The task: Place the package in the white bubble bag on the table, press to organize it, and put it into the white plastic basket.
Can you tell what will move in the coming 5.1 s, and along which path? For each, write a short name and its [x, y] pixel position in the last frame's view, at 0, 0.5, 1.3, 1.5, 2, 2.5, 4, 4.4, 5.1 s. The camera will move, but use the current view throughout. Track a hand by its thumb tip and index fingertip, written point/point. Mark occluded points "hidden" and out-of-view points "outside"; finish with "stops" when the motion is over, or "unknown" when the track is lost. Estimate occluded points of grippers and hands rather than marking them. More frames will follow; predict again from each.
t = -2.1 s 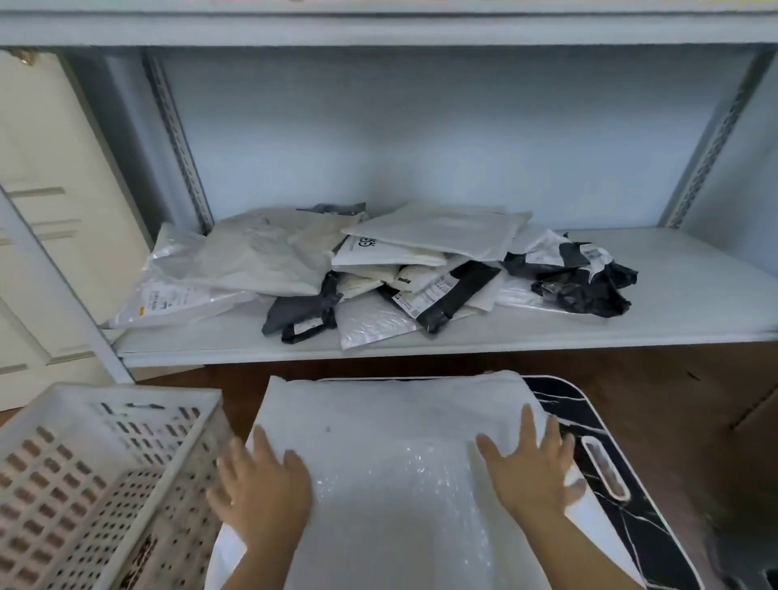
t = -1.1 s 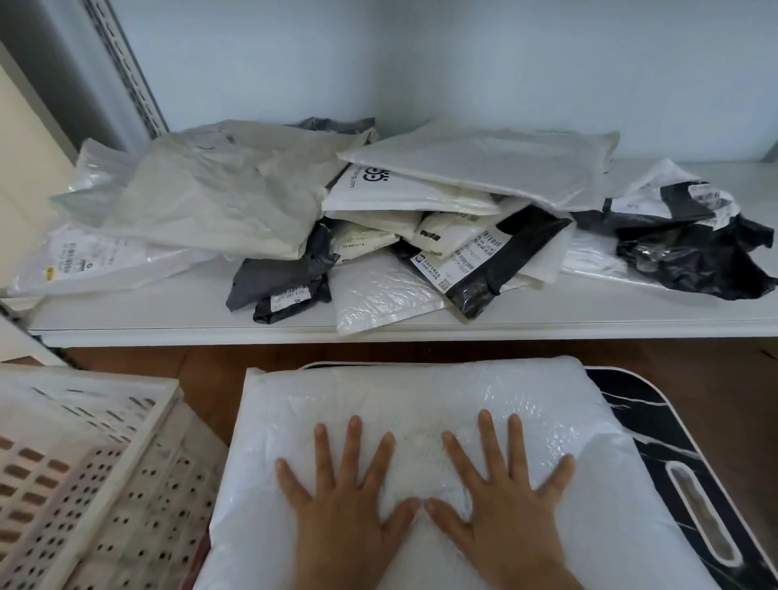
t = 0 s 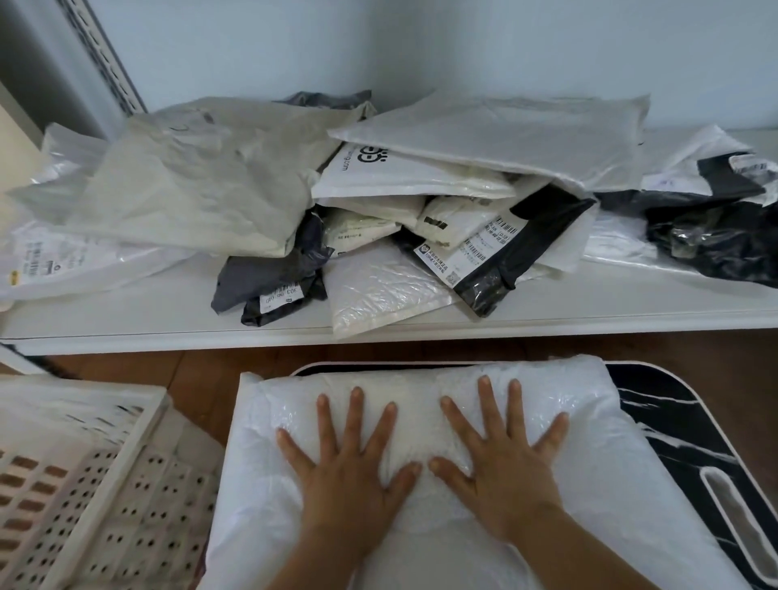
large white bubble mailer: [438, 511] [438, 497] [431, 516] [444, 566] [444, 549] [459, 569] [438, 519] [446, 511] [449, 545]
left hand: [411, 459]/[383, 415] [413, 467]/[384, 423] [424, 456]/[397, 400] [521, 549]/[477, 447] [499, 582]/[451, 508] [503, 588]/[466, 497] [432, 500]/[407, 447] [435, 503]/[409, 444] outside/[421, 551]
right hand: [436, 452]/[455, 406] [433, 462]/[453, 418] [466, 442]/[475, 382] [511, 560]/[519, 445] outside/[524, 530] outside/[532, 482] [444, 496]/[464, 442] [441, 501]/[457, 444] outside

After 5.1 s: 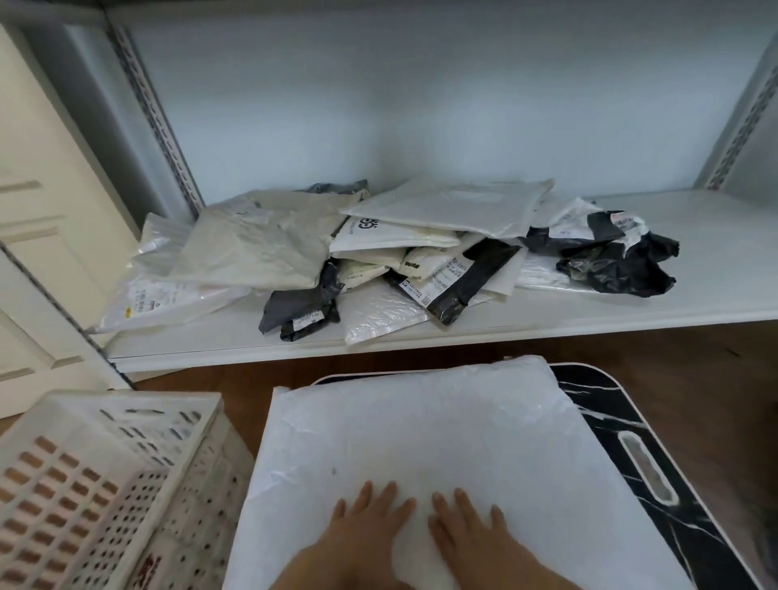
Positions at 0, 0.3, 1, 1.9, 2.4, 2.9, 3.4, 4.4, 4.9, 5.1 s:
large white bubble mailer: [432, 487] [432, 457] [488, 444] [431, 474] [433, 472] [437, 467] [438, 466] [438, 471] [438, 498] [439, 497]
left hand: [408, 572]/[411, 490] [367, 519]/[385, 493] [313, 215]/[353, 179] [406, 476]/[397, 446] [411, 479]/[399, 446] [437, 454]/[419, 429] [442, 453]/[426, 430] [372, 447]/[359, 416] [426, 528]/[408, 474] [428, 527]/[411, 475]
right hand: [451, 562]/[451, 550] [474, 487]/[462, 468] [523, 248]/[540, 244] [417, 476]/[434, 448] [417, 471]/[432, 443] [451, 459]/[467, 426] [451, 448]/[461, 422] [404, 457]/[416, 414] [415, 566]/[437, 478] [412, 561]/[439, 510]

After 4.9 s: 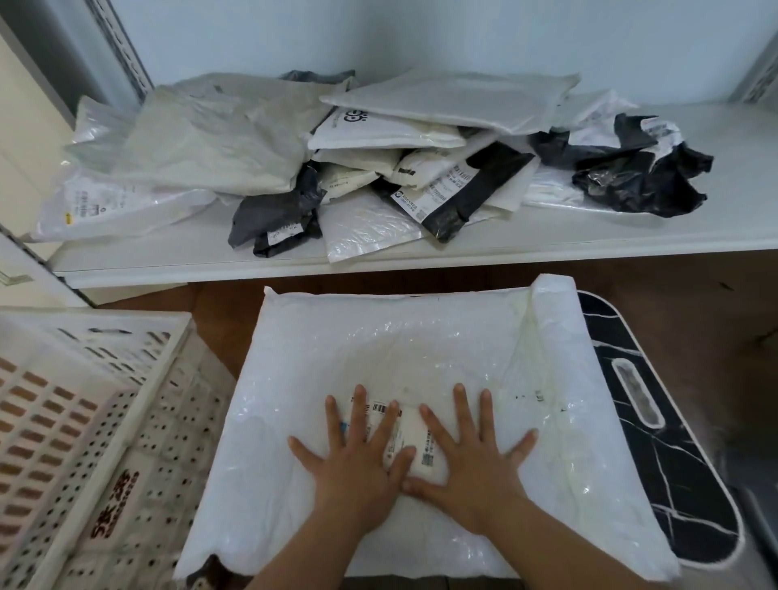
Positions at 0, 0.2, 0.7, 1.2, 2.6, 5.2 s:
large white bubble mailer: [425, 420] [423, 424] [410, 410] [407, 409] [434, 411] [114, 461]
left hand: [412, 448]/[395, 397] [415, 447]/[398, 397] [484, 423]/[457, 356] [443, 370]/[418, 327] [382, 429]/[346, 402] outside
right hand: [399, 481]/[425, 401] [397, 476]/[424, 430] [487, 423]/[507, 395] [463, 380]/[480, 353] [408, 369]/[415, 297] [85, 467]/[112, 461]

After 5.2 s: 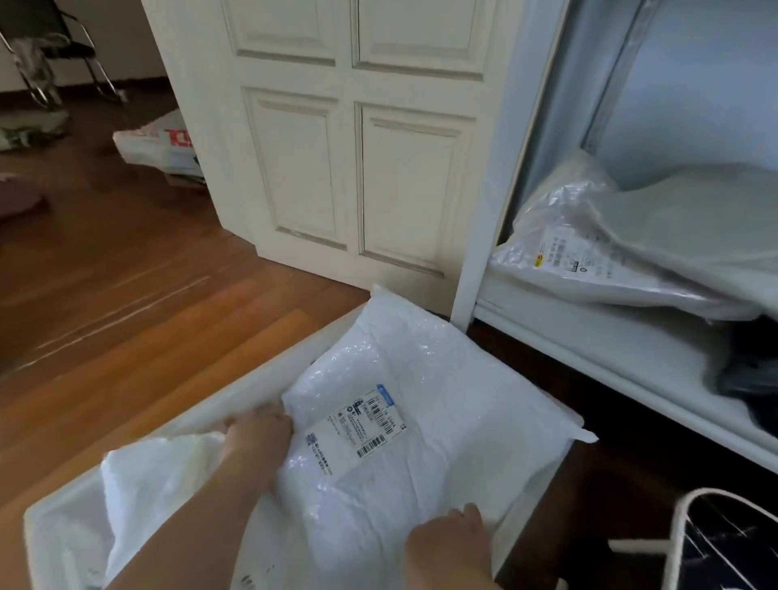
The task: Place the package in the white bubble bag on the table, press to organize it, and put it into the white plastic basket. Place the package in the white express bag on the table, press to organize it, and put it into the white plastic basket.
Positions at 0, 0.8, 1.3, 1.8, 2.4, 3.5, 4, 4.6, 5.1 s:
large white bubble mailer: [359, 462] [358, 487] [358, 501] [398, 440] stops
off-white express bag with handwritten label: [699, 231] [699, 231] [699, 231] [699, 231] [713, 253] outside outside outside outside
right hand: [423, 532]/[427, 528] [458, 522]/[482, 473] [465, 465]/[483, 453] outside outside unknown

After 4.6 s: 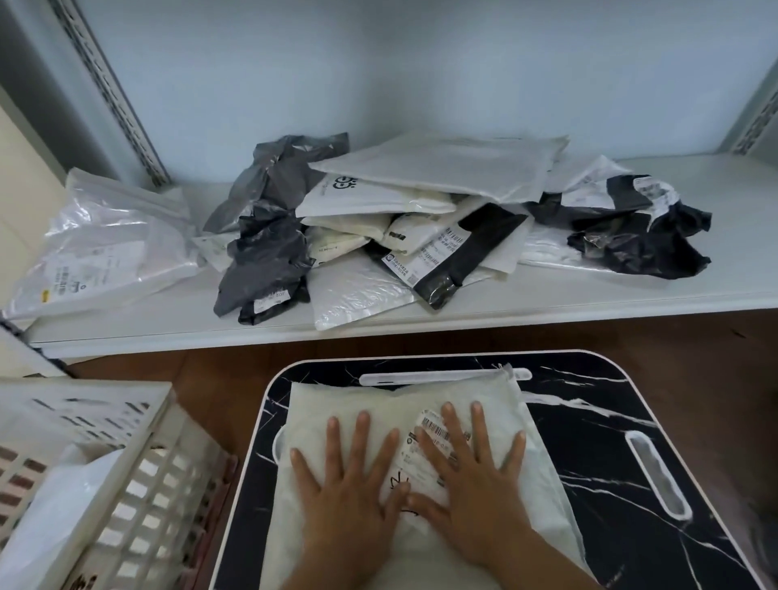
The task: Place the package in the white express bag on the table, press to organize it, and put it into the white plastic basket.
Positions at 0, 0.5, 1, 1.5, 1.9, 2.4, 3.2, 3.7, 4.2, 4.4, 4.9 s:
off-white express bag with handwritten label: [419, 493] [417, 499] [420, 498] [420, 487] [421, 511] [426, 524] [413, 492] [415, 485] [418, 505] [404, 495] [108, 374]
left hand: [399, 477]/[388, 441] [397, 481]/[388, 447] [395, 467]/[388, 446] [393, 454]/[377, 423] [375, 489]/[367, 446] outside/[378, 572] [403, 446]/[397, 400] [393, 452]/[386, 422] [333, 487]/[321, 484] [285, 490]/[287, 478] outside
right hand: [406, 489]/[426, 436] [405, 493]/[425, 447] [405, 477]/[422, 449] [401, 449]/[412, 397] [428, 497]/[429, 432] outside/[459, 567] [419, 461]/[427, 414] [416, 465]/[430, 430] [515, 469]/[545, 479] [516, 463]/[525, 467] [278, 425]/[308, 408]

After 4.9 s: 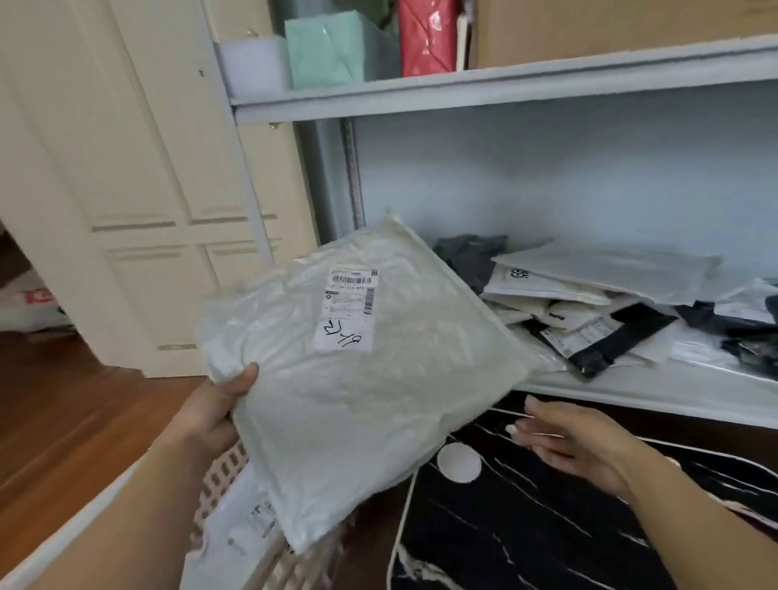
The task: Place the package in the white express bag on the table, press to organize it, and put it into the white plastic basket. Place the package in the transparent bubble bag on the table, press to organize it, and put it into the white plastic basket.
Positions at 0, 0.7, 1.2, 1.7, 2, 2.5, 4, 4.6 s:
off-white express bag with handwritten label: [359, 371] [275, 408] [255, 483] [263, 512] [260, 508] [263, 514] [311, 453] [311, 453]
translucent plastic package with yellow-marked label: [358, 297] [358, 297] [358, 297] [358, 297] [358, 297] [358, 297] [342, 271] [500, 398]
left hand: [261, 368]/[269, 357] [212, 463]/[221, 466] [198, 558]/[196, 565] [220, 550]/[186, 570] [310, 533]/[291, 489] [298, 523]/[291, 499] [317, 279]/[311, 261] [411, 384]/[423, 361]
right hand: [520, 402]/[518, 409] [339, 432]/[340, 422] [313, 453]/[315, 455] [299, 461]/[312, 445] [292, 468]/[304, 452] [282, 453]/[288, 437] [391, 357]/[390, 347] [701, 351]/[623, 364]

